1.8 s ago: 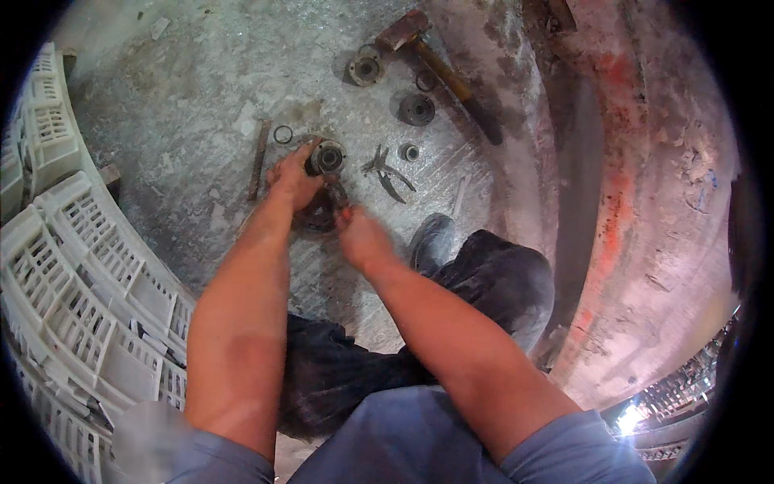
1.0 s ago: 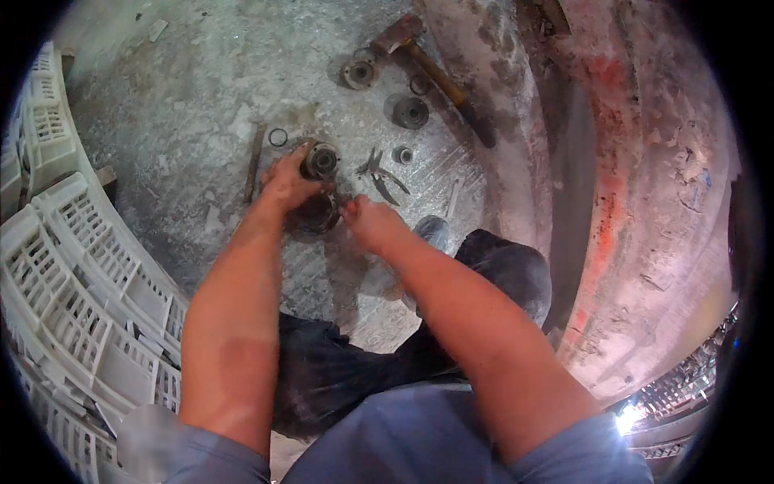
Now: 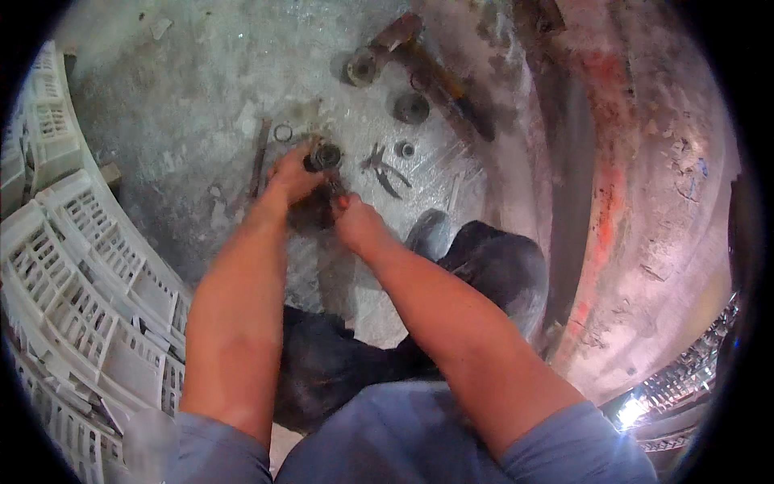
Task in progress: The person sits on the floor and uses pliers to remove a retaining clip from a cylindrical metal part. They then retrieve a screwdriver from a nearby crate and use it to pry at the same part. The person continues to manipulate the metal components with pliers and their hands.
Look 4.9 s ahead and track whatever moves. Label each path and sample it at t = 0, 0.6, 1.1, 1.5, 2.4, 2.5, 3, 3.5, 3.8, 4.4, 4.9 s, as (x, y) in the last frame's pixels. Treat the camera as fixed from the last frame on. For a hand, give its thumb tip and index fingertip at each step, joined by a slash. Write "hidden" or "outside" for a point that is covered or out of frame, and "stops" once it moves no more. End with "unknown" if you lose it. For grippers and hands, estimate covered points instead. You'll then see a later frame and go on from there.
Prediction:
orange-handled screwdriver: (341, 200) (418, 140) (405, 172) (398, 161) (374, 140) (362, 139) (364, 135) (365, 131) (373, 128) (375, 125) (379, 124)
cylindrical metal hub with bearing: (325, 157) (327, 153) (329, 149) (333, 148) (341, 147) stops
left hand: (326, 181)/(315, 141) (319, 177)/(324, 137) (340, 171)/(306, 140) (346, 168)/(316, 140) (349, 164)/(323, 137) (351, 163)/(325, 135) stops
right hand: (339, 209)/(348, 206) (420, 157)/(432, 151) (421, 186)/(418, 172) (416, 181)/(409, 153) (395, 148)/(390, 145) (382, 139)/(383, 136) (363, 124)/(359, 124) (391, 126)/(379, 127) (396, 123)/(391, 124) (397, 119)/(380, 126) (404, 120)/(387, 125)

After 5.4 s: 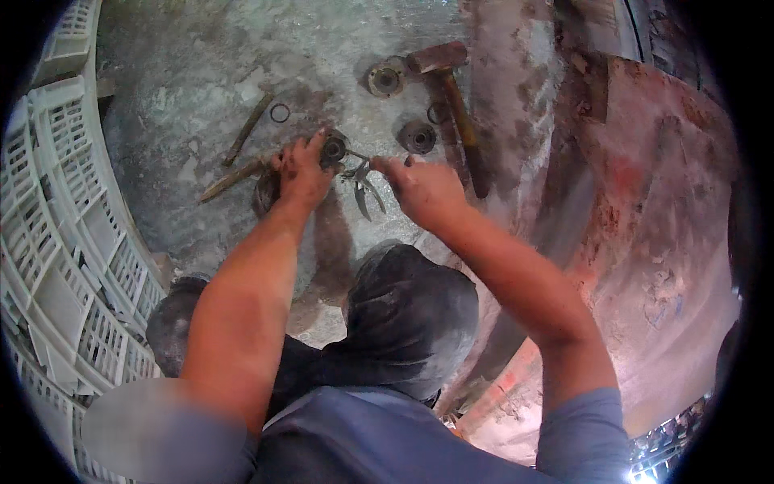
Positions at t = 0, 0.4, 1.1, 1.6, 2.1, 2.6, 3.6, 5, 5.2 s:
orange-handled screwdriver: (376, 163) (373, 183) (358, 180) (333, 181) (359, 171) (417, 194) (416, 182) stops
metal snap-ring pliers: (362, 185) (362, 185) (362, 185) (362, 185) (362, 185) (362, 185) (373, 196) (357, 171) (358, 170)
left hand: (332, 171)/(323, 132) (336, 167)/(321, 130) (333, 167)/(318, 132) (330, 168)/(320, 131) (334, 172)/(323, 134) (329, 170)/(319, 133) (357, 197)/(354, 183) (362, 202)/(364, 190) (359, 198)/(361, 189)
right hand: (400, 184)/(385, 166) (380, 200)/(386, 177) (358, 178)/(352, 185) (327, 172)/(328, 184) (356, 179)/(364, 193) (406, 210)/(419, 205) (372, 201)/(369, 194) (357, 169)/(363, 166) (355, 170)/(362, 172)

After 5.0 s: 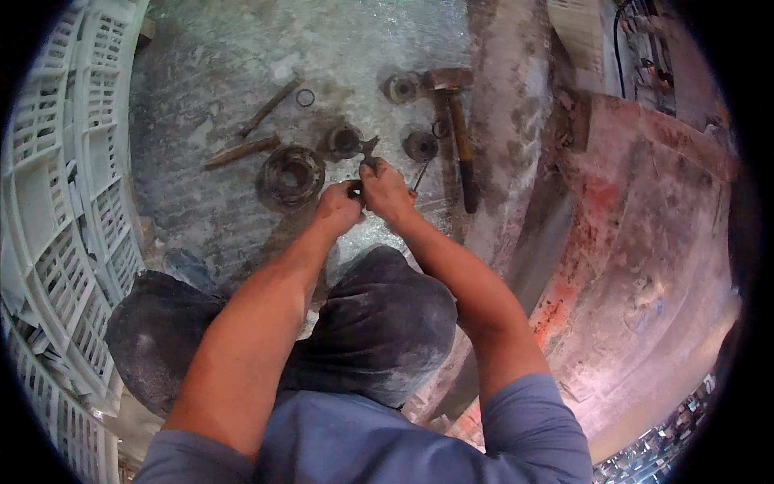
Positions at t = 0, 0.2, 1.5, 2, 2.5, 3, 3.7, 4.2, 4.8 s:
right hand: (364, 167)/(368, 168) (363, 166)/(366, 172) (358, 162)/(365, 166) (358, 166)/(361, 172) (357, 167)/(362, 171) (359, 175)/(363, 175) (357, 177)/(360, 178) (359, 190)/(362, 183) (362, 167)/(371, 171)

